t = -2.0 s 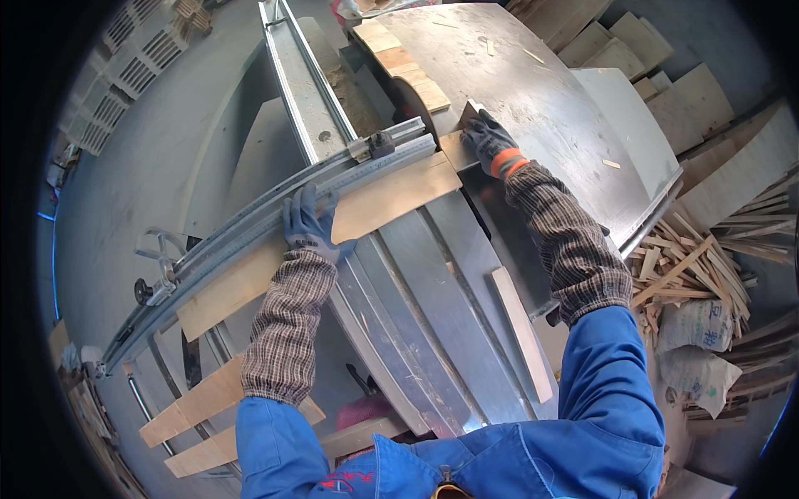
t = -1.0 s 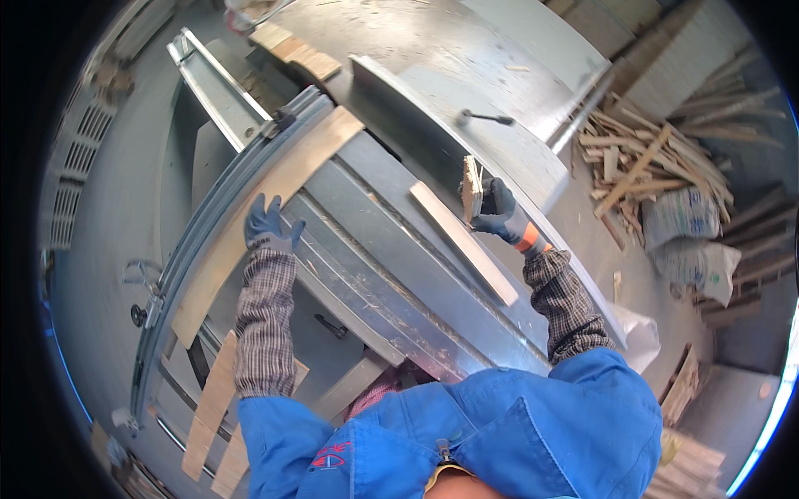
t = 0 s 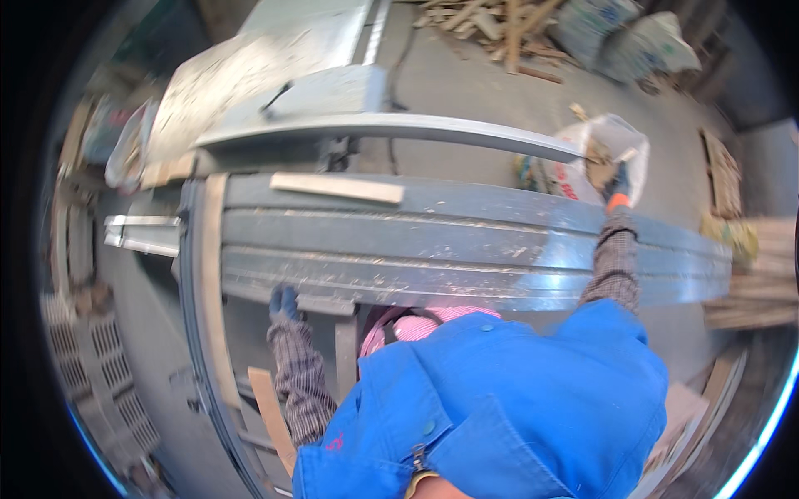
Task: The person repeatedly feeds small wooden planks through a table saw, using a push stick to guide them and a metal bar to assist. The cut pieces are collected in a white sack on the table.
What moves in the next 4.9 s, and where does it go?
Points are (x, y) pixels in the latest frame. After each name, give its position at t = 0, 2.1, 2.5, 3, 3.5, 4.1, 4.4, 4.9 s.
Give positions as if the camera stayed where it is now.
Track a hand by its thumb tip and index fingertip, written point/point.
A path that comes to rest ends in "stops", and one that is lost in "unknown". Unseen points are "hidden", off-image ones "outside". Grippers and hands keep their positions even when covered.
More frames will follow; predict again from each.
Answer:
wooden push stick: (337, 188) (332, 225) (324, 218) (312, 238) (303, 253) stops
bunch of cut wood blocks: (157, 175) (157, 175) (157, 175) (157, 175) (187, 177) (206, 154) (226, 151) (242, 149)
sliding saw table with metal fence: (318, 237) (296, 234) (283, 242) (276, 239) (250, 242) (242, 235) stops
left hand: (287, 295)/(285, 291) (258, 348)/(243, 344) (294, 353)/(274, 354) (289, 350)/(272, 349) (288, 355)/(272, 354) (293, 357)/(282, 357) stops
right hand: (605, 165)/(602, 167) (381, 241)/(376, 219) (366, 234)/(363, 213) (351, 251)/(347, 226) (193, 191)/(191, 175) (197, 174)/(192, 149) (214, 167)/(204, 136) (241, 165)/(225, 137)

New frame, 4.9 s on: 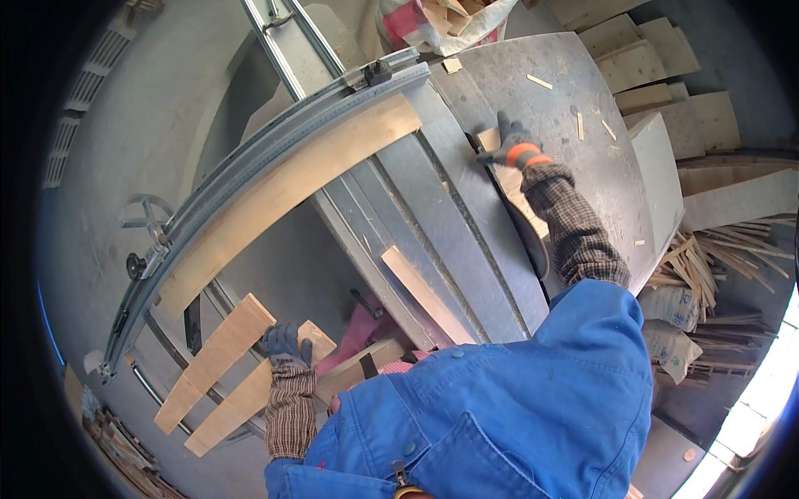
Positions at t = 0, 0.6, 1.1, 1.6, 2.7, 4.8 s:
long wooden plank: (282, 193) (282, 193) (282, 193) (282, 193) (282, 193) (309, 254)
wooden push stick: (427, 296) (427, 296) (427, 296) (424, 268) (429, 279) (446, 330)
bunch of cut wood blocks: (493, 143) outside hidden hidden hidden hidden
sliding saw table with metal fence: (417, 216) (417, 216) (418, 223) (420, 217) (428, 227) (456, 235)
left hand: (307, 340)/(294, 325) (309, 344)/(296, 330) (314, 338)/(299, 323) (311, 320)/(297, 309) (314, 322)/(297, 310) (293, 329)/(310, 307)
right hand: (482, 159)/(502, 112) (484, 13)/outside (430, 214)/(432, 184) (459, 302)/(462, 285) (462, 307)/(463, 292) (470, 357)/(479, 345)

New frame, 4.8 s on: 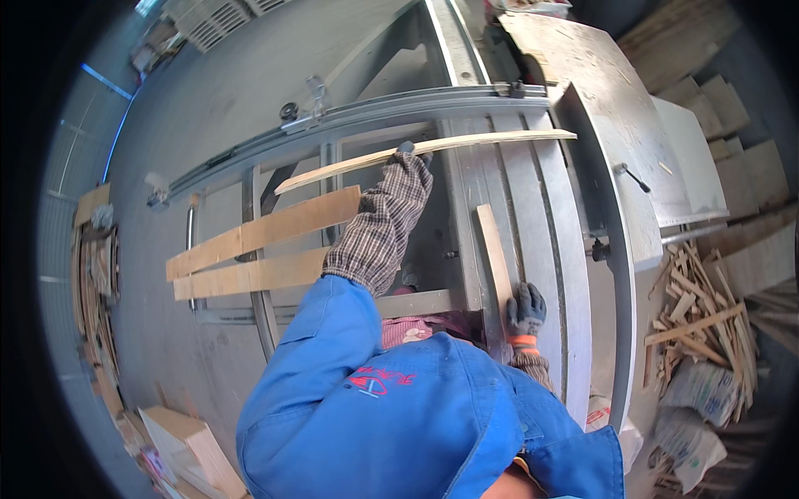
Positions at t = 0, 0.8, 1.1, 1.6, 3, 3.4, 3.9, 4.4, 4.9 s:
long wooden plank: (422, 147) (347, 16) (378, 10) (476, 135) (478, 139) (476, 136) (470, 133) (456, 132) (457, 134)
wooden push stick: (496, 262) (504, 281) (506, 283) (513, 263) (586, 187) (589, 175) (587, 167) (585, 172) (583, 208)
sliding saw table with metal fence: (518, 206) (517, 222) (521, 224) (531, 212) (517, 214) (518, 213) (519, 206) (520, 203) (516, 212)
left hand: (400, 147)/(417, 145) outside outside (499, 121)/(489, 114) (501, 153)/(499, 125) (501, 153)/(498, 127) (502, 147)/(497, 123) (500, 142)/(494, 117) (482, 151)/(482, 128)
right hand: (511, 300)/(523, 285) (499, 360)/(524, 330) (512, 359)/(527, 336) (494, 318)/(521, 297) (585, 238)/(581, 231) (588, 220)/(585, 215) (586, 209)/(583, 204) (583, 217)/(582, 211) (579, 261)/(576, 252)

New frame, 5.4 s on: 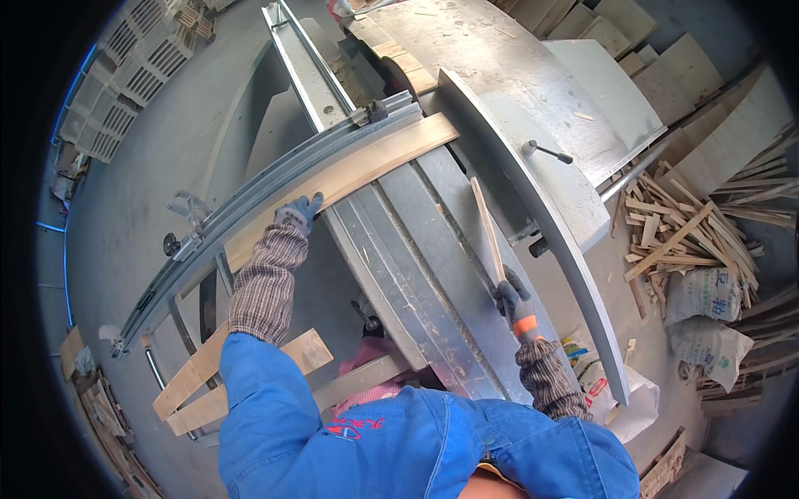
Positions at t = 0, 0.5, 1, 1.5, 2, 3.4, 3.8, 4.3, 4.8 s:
long wooden plank: (335, 181) (350, 172) (346, 171) (333, 170) (334, 167) (365, 164) (363, 162) (349, 162) hidden
wooden push stick: (489, 231) (488, 190) (478, 173) (471, 159) (490, 212) (484, 194) (473, 180) (467, 171) (472, 189)
sliding saw table with metal fence: (412, 249) (410, 247) (412, 239) (416, 233) (418, 234) (415, 246) (414, 240) (413, 232) hidden
left hand: (306, 218)/(317, 194) (335, 209)/(330, 175) (335, 205)/(331, 172) (334, 197)/(329, 163) (337, 194)/(331, 162) (377, 184)/(352, 140) (378, 180)/(356, 138) (374, 173)/(352, 133) unknown
right hand: (502, 284)/(501, 269) (500, 236)/(498, 225) (493, 212)/(490, 202) (484, 194)/(483, 185) (499, 262)/(500, 246) (499, 243)/(494, 233) (487, 221)/(484, 211) (482, 211)/(479, 202) (484, 238)/(484, 226)

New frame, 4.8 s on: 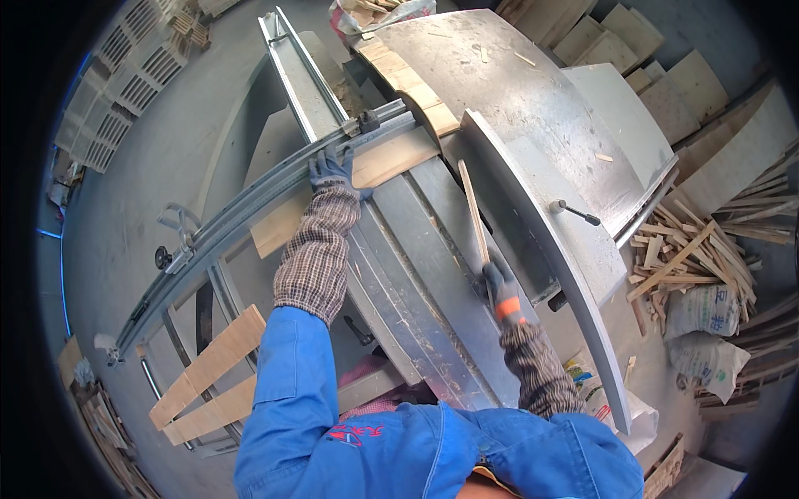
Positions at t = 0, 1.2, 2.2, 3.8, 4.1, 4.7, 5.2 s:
long wooden plank: hidden (384, 179) (365, 172) (391, 171) (393, 171) (382, 165) (374, 167)
wooden push stick: (474, 213) (488, 235) (470, 194) (481, 240) (474, 209) (469, 200) (488, 243)
sliding saw table with metal fence: hidden (421, 271) (414, 253) (418, 265) (419, 258) stops
right hand: (487, 266)/(486, 252) (500, 292)/(500, 277) (482, 236)/(480, 225) (497, 299)/(496, 282) (490, 256)/(487, 245) (483, 244)/(482, 233) (498, 296)/(499, 279)

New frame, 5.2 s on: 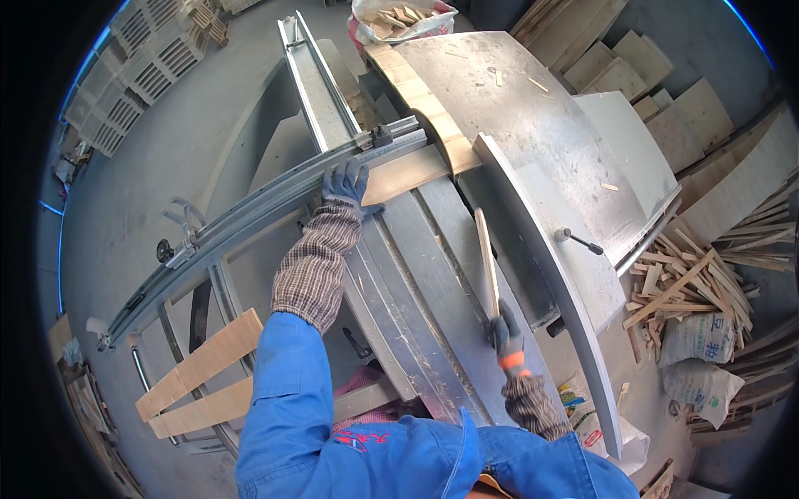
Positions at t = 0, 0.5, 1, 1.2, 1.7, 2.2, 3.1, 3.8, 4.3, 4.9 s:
long wooden plank: (381, 182) (370, 171) (452, 311) (431, 283) stops
wooden push stick: (488, 264) (494, 329) (506, 352) (506, 370) (510, 364) stops
bunch of cut wood blocks: (392, 64) (392, 64) (392, 64) (392, 64) (392, 64) (392, 64) (392, 64) (392, 64) (423, 136) (453, 160)
sliding saw table with metal fence: (418, 274) (419, 282) (419, 282) (419, 282) (422, 278) (414, 261) (392, 237) (394, 234) (383, 226) (383, 224)
left hand: (378, 208)/(362, 167) (348, 193)/(344, 187) (418, 331)/(416, 306) (301, 335)/(280, 320) (275, 376)/(251, 366) (270, 367)/(247, 358) (270, 360)/(247, 352) (267, 356)/(242, 350) (268, 369)/(245, 360) (266, 371)/(244, 362)
right hand: (496, 318)/(498, 302) (504, 387)/(510, 369) (508, 411)/(528, 389) (509, 419)/(530, 398) (403, 370)/(395, 353) (401, 356)/(392, 342) (412, 337)/(408, 326) (406, 296)/(413, 278) (420, 150)/(443, 134) (448, 169)/(471, 137)

